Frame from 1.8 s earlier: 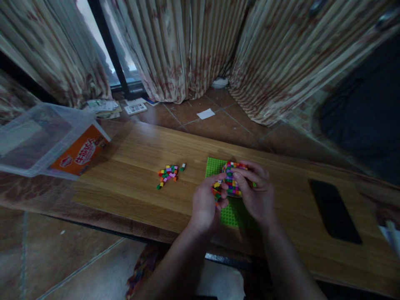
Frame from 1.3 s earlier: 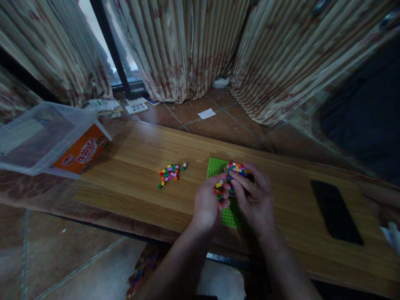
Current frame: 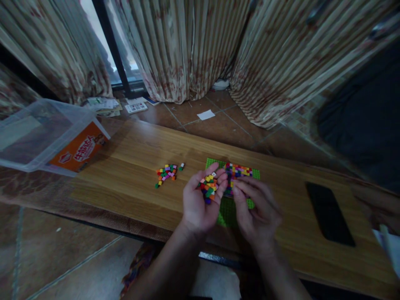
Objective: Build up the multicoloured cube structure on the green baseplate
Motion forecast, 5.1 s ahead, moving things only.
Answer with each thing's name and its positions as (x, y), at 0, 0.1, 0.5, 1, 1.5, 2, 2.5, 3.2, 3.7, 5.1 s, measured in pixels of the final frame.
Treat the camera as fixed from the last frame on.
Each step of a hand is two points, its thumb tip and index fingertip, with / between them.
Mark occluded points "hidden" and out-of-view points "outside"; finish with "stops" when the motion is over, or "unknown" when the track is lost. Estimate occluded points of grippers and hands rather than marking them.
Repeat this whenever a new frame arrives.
handful of multicoloured cubes: (209, 187) (210, 186) (210, 186) (207, 185) (204, 188) (201, 190) (210, 194) (209, 194) (207, 192) (208, 190)
small orange cube: hidden hidden hidden (205, 199) (203, 211) (242, 181) (232, 173) hidden hidden hidden
left hand: (206, 172)/(216, 164) (206, 171)/(216, 163) (208, 174)/(220, 166) (203, 173)/(213, 169) (202, 173)/(211, 171) (199, 174)/(206, 170) (209, 179)/(218, 175) (208, 178)/(217, 175) (207, 177)/(215, 174) (202, 174)/(213, 169)
right hand: (237, 192)/(234, 184) (227, 197)/(223, 188) (216, 195)/(211, 192) (213, 205)/(206, 203) (208, 215)/(199, 220) (244, 186)/(242, 180) (234, 177)/(233, 175) (239, 173)/(237, 168) (233, 172)/(234, 171) (231, 193)/(232, 189)

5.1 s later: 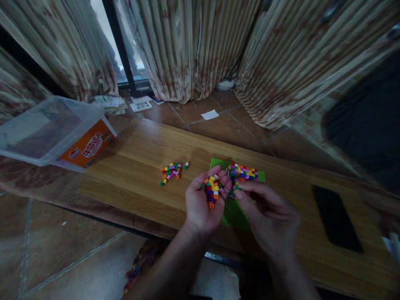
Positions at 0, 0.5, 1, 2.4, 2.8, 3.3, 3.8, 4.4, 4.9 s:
handful of multicoloured cubes: (212, 190) (211, 189) (215, 195) (217, 195) (217, 195) (215, 192) (223, 200) (217, 194) (214, 194)
small green cube: (236, 187) (255, 177) (236, 177) (231, 176) hidden hidden hidden hidden hidden
left hand: (206, 173)/(218, 168) (206, 173)/(217, 170) (215, 180)/(226, 178) (219, 180)/(229, 178) (219, 180)/(228, 178) (210, 174)/(227, 173) (215, 176)/(229, 176) (213, 176)/(228, 180) (216, 181)/(225, 178)
right hand: (237, 193)/(237, 189) (256, 182)/(254, 177) (242, 181)/(237, 179) (236, 175)/(234, 175) (234, 175)/(232, 175) (247, 177)/(242, 173) (218, 191)/(215, 186) (240, 182)/(239, 178) (241, 181)/(238, 179)

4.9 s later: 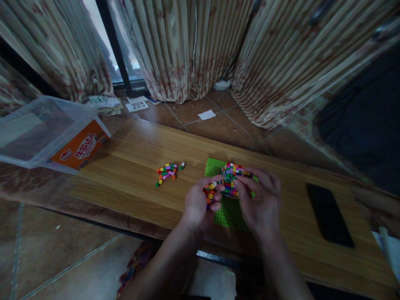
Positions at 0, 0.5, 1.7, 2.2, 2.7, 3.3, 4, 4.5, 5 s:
handful of multicoloured cubes: (210, 194) (212, 192) (207, 186) (209, 187) (215, 191) (212, 186) (206, 193) (219, 202) (220, 202)
small yellow cube: hidden hidden hidden (214, 187) (225, 179) (225, 181) (210, 175) (226, 182) (228, 183)
small orange cube: hidden hidden hidden hidden (230, 178) (228, 184) (206, 203) (214, 216) (214, 218)
left hand: (211, 180)/(221, 178) (214, 180)/(223, 178) (202, 170)/(214, 163) (205, 170)/(220, 162) (223, 175)/(223, 182) (230, 177)/(229, 186) (211, 175)/(215, 176) (224, 182)/(226, 179) (225, 183)/(231, 180)
right hand: (236, 180)/(234, 178) (234, 181)/(235, 179) (240, 182)/(238, 176) (217, 192)/(214, 186) (231, 187)/(229, 175) (230, 184)/(228, 181) (211, 205)/(202, 198) (230, 189)/(226, 178) (235, 185)/(232, 181)

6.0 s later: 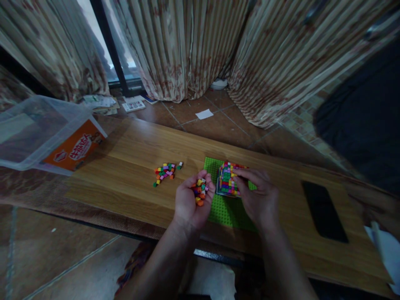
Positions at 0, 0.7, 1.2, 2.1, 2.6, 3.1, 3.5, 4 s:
small orange cube: (201, 203) (201, 203) (201, 203) (203, 206) (215, 197) (244, 179) (233, 177) hidden
left hand: (199, 177)/(203, 172) (199, 177)/(203, 172) (201, 177)/(204, 171) (199, 170)/(211, 164) (197, 169)/(207, 163) (193, 169)/(202, 163) stops
right hand: (237, 177)/(231, 173) (238, 173)/(239, 165) (234, 172)/(239, 164) (207, 210)/(206, 204) (215, 203)/(211, 197) (246, 182)/(242, 176) (235, 181)/(232, 178) (242, 179)/(239, 176)

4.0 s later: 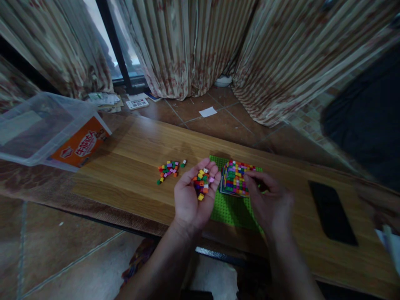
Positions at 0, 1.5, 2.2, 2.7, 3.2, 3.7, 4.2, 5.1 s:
handful of multicoloured cubes: (202, 182) (206, 184) (208, 184) (222, 191) (216, 189) (211, 187) stops
small red cube: hidden hidden (215, 192) (230, 181) (239, 191) (251, 179) (239, 177) hidden
small red cube: hidden hidden (212, 191) (228, 180) (235, 193) (215, 176) stops
left hand: (199, 167)/(206, 160) (200, 167)/(212, 160) (205, 170)/(215, 164) (231, 173)/(231, 188) (237, 181)/(236, 199) (218, 172)/(221, 180) stops
right hand: (247, 177)/(244, 175) (227, 193)/(223, 188) (219, 195)/(215, 192) (234, 186)/(232, 182) (243, 191)/(240, 187) (253, 180)/(250, 176) (243, 179)/(238, 178) (243, 173)/(253, 162)

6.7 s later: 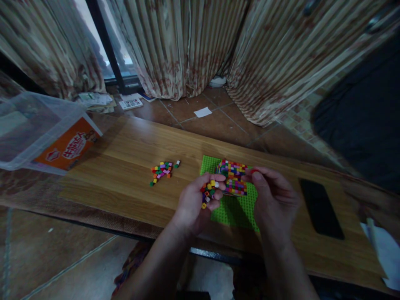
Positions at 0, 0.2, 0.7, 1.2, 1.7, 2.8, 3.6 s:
handful of multicoloured cubes: (209, 192) (208, 187) (204, 185) (203, 185) (203, 185) (205, 186) (206, 191)
small red cube: (253, 172) (251, 178) (243, 172) hidden hidden hidden hidden
left hand: (211, 175)/(224, 178) (206, 173)/(219, 168) (201, 169)/(214, 165) (201, 170)/(213, 166) (200, 171)/(212, 166) (198, 168)/(214, 163) (202, 171)/(220, 169)
right hand: (253, 175)/(254, 170) (255, 173)/(261, 169) (248, 176)/(245, 172) (239, 178)/(231, 170) (243, 174)/(242, 169) (242, 177)/(241, 174) (208, 190)/(204, 190)

